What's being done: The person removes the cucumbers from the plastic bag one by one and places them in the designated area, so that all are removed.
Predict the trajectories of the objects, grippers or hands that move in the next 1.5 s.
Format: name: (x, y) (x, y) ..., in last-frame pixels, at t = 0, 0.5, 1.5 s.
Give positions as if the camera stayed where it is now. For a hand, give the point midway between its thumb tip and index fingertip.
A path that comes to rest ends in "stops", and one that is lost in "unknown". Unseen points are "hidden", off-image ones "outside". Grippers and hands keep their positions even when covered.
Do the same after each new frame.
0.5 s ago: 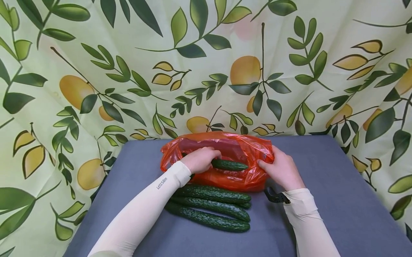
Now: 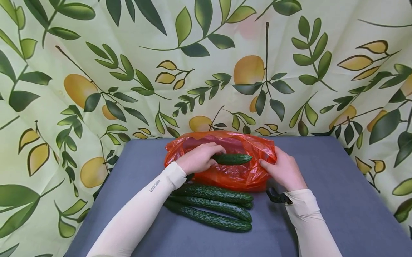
dark green cucumber: (217, 160) (215, 150) (207, 204)
left hand: (224, 160) (226, 150) (209, 202)

